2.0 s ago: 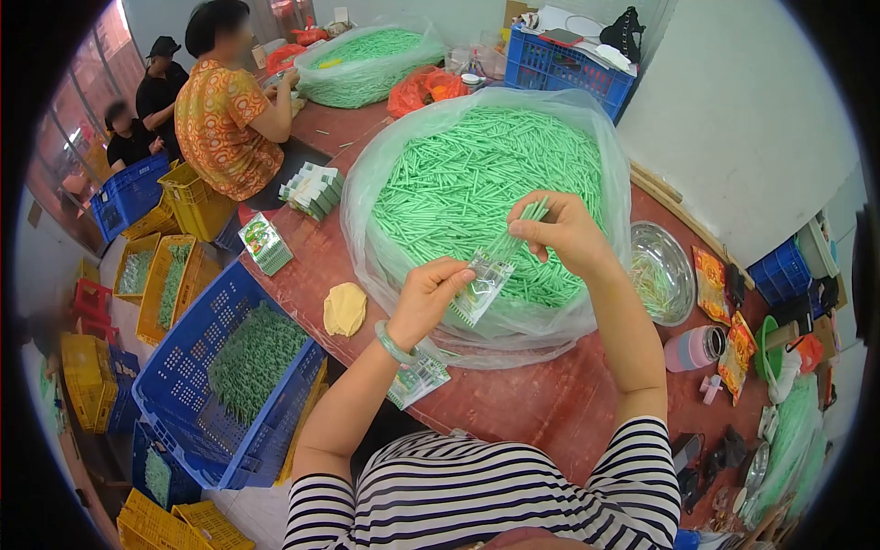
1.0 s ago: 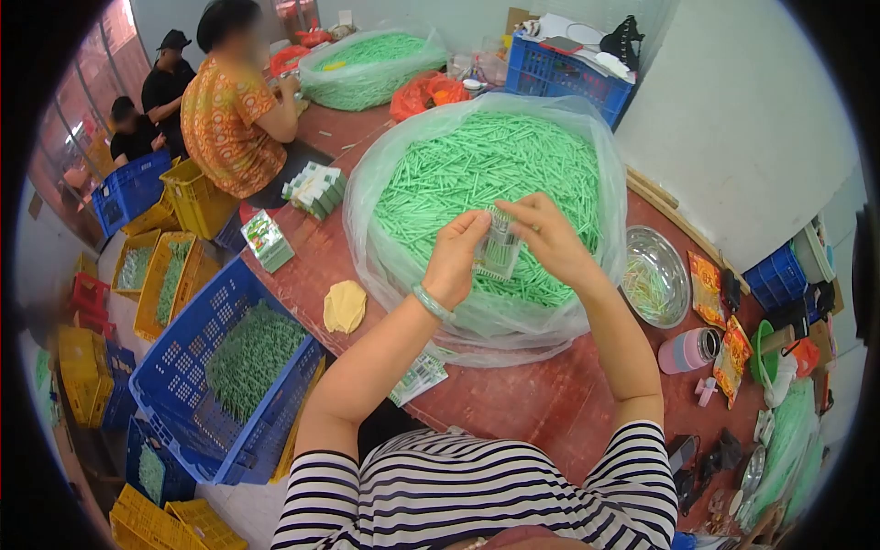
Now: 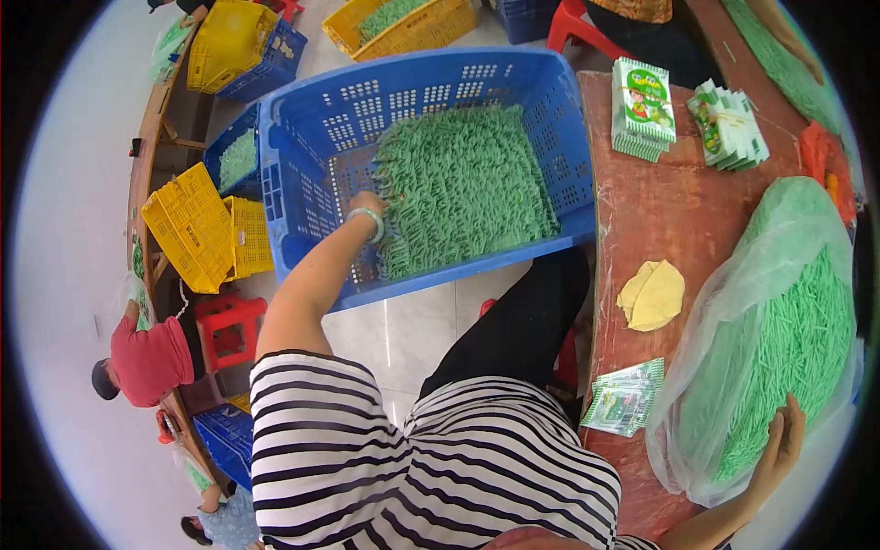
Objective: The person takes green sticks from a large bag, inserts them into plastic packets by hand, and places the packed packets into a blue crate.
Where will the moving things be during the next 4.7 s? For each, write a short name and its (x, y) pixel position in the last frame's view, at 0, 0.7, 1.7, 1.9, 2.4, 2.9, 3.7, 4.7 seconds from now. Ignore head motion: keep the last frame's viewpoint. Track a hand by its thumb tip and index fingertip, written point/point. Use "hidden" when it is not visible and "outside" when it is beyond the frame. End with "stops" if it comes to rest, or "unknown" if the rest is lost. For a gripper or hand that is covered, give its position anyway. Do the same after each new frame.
green and silver plastic packet: (623, 401) (623, 401) (623, 401) (623, 405) (658, 439) (719, 447) (737, 469) (723, 369)
bunch of green sticks: hidden hidden hidden hidden (764, 448) (774, 492) (772, 489) hidden
left hand: (383, 206)/(378, 206) (412, 211)/(405, 209) (630, 405)/(637, 395) (636, 405)/(639, 397) (673, 455)/(683, 452) (732, 463)/(730, 457) (763, 483)/(762, 479) (713, 404)/(734, 390)
right hand: (781, 420)/(789, 398) (777, 439)/(788, 425) (741, 440)/(752, 433) (742, 443)/(758, 426) (757, 446)/(759, 438) (776, 490)/(781, 479) (761, 491)/(771, 482) (743, 475)/(768, 461)

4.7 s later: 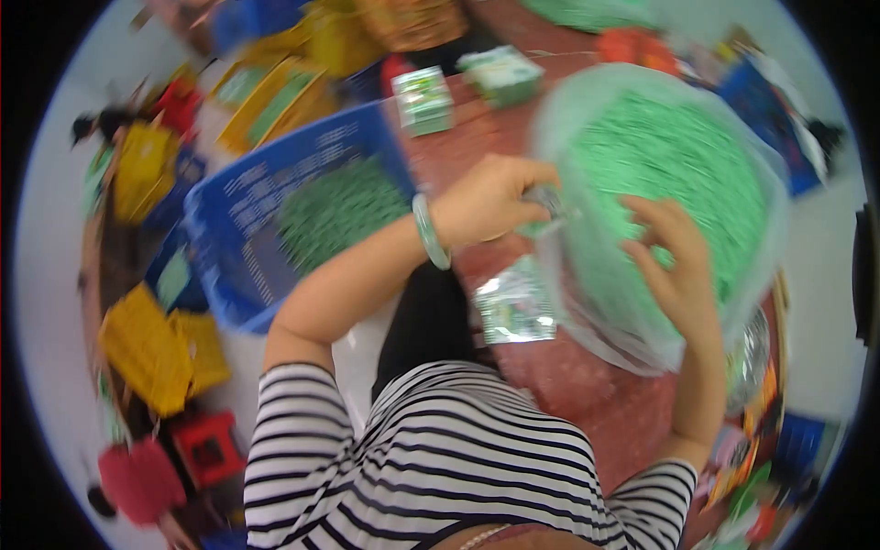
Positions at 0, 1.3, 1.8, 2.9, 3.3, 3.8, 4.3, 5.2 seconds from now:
left hand: (537, 215)/(546, 195) (347, 209)/(350, 204) (524, 276)/(517, 267) (527, 291)/(523, 275) (527, 291)/(525, 278) (527, 293)/(524, 283) (526, 292)/(523, 284) (523, 281)/(519, 279)
right hand: (633, 246)/(629, 203) (685, 264)/(686, 251) (671, 283)/(665, 256) (669, 284)/(664, 254) (672, 280)/(665, 254) (671, 280)/(665, 254) (672, 278)/(666, 253) (662, 259)/(665, 250)

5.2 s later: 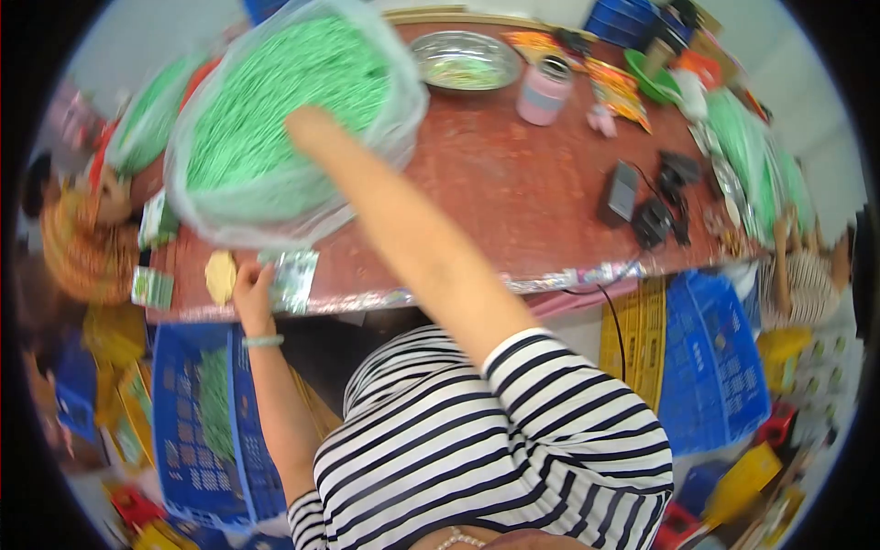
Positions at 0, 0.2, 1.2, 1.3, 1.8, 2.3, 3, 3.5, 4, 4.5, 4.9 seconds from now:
left hand: (269, 268)/(266, 271) (266, 265)/(263, 264) (260, 263)/(255, 260) (261, 264)/(255, 262) (264, 263)/(261, 264) (265, 264)/(260, 264) (259, 274)/(257, 270) (258, 273)/(258, 270) (261, 272)/(259, 271) (262, 280)/(262, 277) (257, 283)/(257, 280)
right hand: (297, 136)/(295, 131) (295, 138)/(291, 133) (404, 184)/(403, 167) (402, 191)/(397, 174) (388, 196)/(382, 178) (379, 203)/(368, 189) (375, 204)/(367, 184) (367, 211)/(353, 194) (375, 204)/(364, 185) (367, 181)/(355, 171) (324, 103)/(317, 96)

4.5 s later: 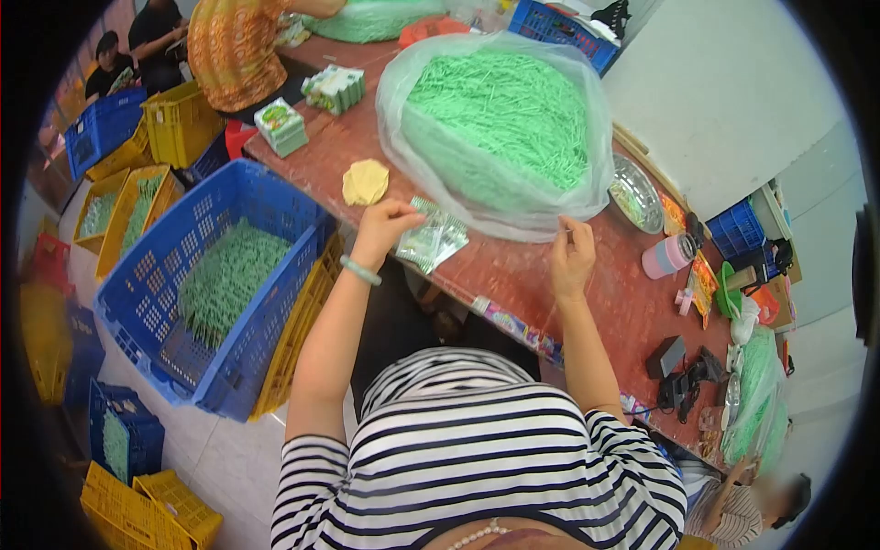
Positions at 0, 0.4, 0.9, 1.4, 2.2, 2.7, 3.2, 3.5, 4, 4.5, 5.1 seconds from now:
green and silver plastic packet: (429, 239) (429, 239) (429, 239) (429, 239) (425, 235) (376, 205) (421, 204) (434, 209) (437, 211) (434, 213) (456, 195)
left hand: (419, 220)/(418, 217) (415, 219)/(415, 216) (412, 216)/(410, 213) (408, 217)/(408, 213) (415, 214)/(413, 211) (385, 178)/(395, 172) (433, 178)/(441, 175) (439, 183)/(448, 182) (441, 184)/(447, 183) (438, 185)/(444, 185) (461, 168)/(470, 167)
right hand: (563, 230)/(563, 217) (566, 151)/(564, 142) (540, 155)/(544, 138) (550, 147)/(545, 137) (533, 111)/(523, 105) (528, 109)/(522, 105) (529, 115)/(523, 106) (527, 116)/(517, 106) (506, 108)/(490, 91) (510, 97)/(495, 87) (516, 105)/(508, 104)

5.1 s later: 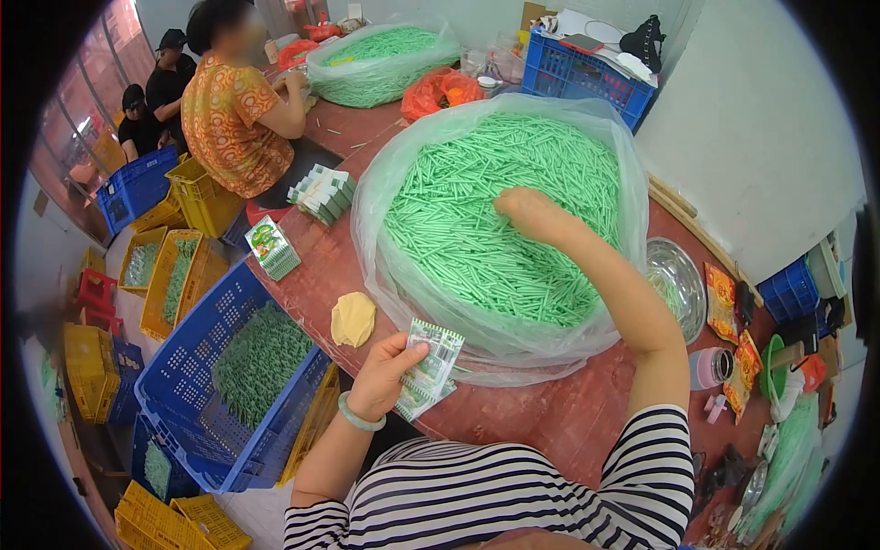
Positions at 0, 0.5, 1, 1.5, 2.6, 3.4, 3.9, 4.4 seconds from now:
green and silver plastic packet: (432, 357) (438, 328) (464, 292) (500, 275) (522, 261) (266, 314) hidden hidden
bunch of green sticks: hidden hidden (540, 210) (564, 195) (524, 259) hidden hidden hidden
left hand: (424, 348)/(437, 341) (434, 319)/(443, 308) (461, 277)/(464, 270) (495, 263)/(499, 266) (506, 230)/(523, 234) (266, 326)/(266, 311) (253, 428)/(253, 431) (244, 415)/(242, 413)
right hand: (518, 213)/(508, 213) (522, 218)/(514, 213) (527, 218)/(529, 215) (556, 194)/(553, 189) (541, 233)/(528, 190) (463, 264)/(439, 236) (497, 217)/(487, 200) (530, 221)/(518, 209)

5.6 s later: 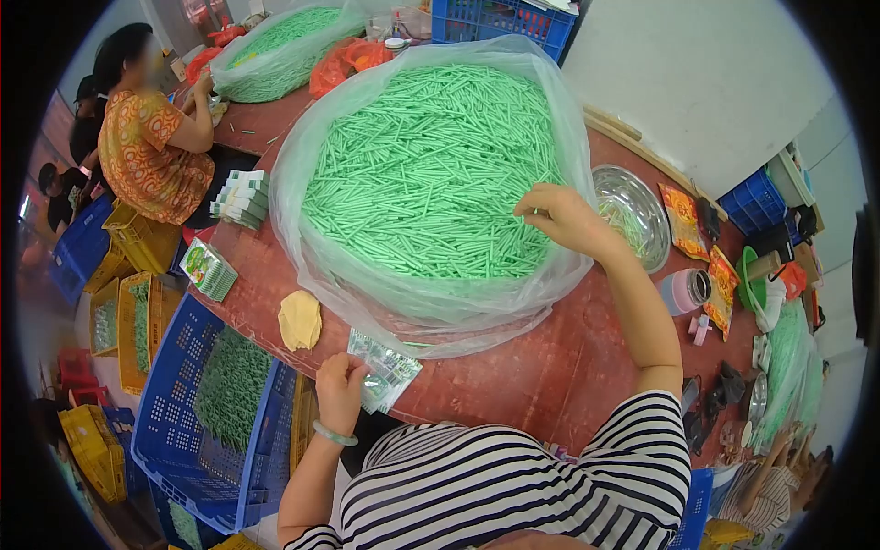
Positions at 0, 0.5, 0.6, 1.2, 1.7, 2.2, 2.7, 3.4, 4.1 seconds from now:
green and silver plastic packet: (382, 374) (384, 373) (382, 371) (371, 375) (398, 351) (422, 324) (443, 280) (445, 247) (452, 246)
bunch of green sticks: hidden hidden hidden hidden (482, 222) (499, 215) (514, 186) (494, 171) (480, 199)
left hand: (368, 369)/(358, 368) (371, 371)/(359, 364) (366, 370)/(361, 364) (347, 364)/(362, 350) (388, 342)/(401, 327) (415, 310)/(419, 304) (430, 270)/(430, 268) (431, 246)/(435, 238) (439, 241)/(445, 231)
right hand: (528, 218)/(521, 213) (482, 248)/(472, 236) (483, 245)/(474, 235) (483, 247)/(466, 231) (485, 237)/(476, 222) (491, 230)/(484, 224) (498, 196)/(497, 189) (486, 178)/(485, 168) (472, 207)/(474, 197)

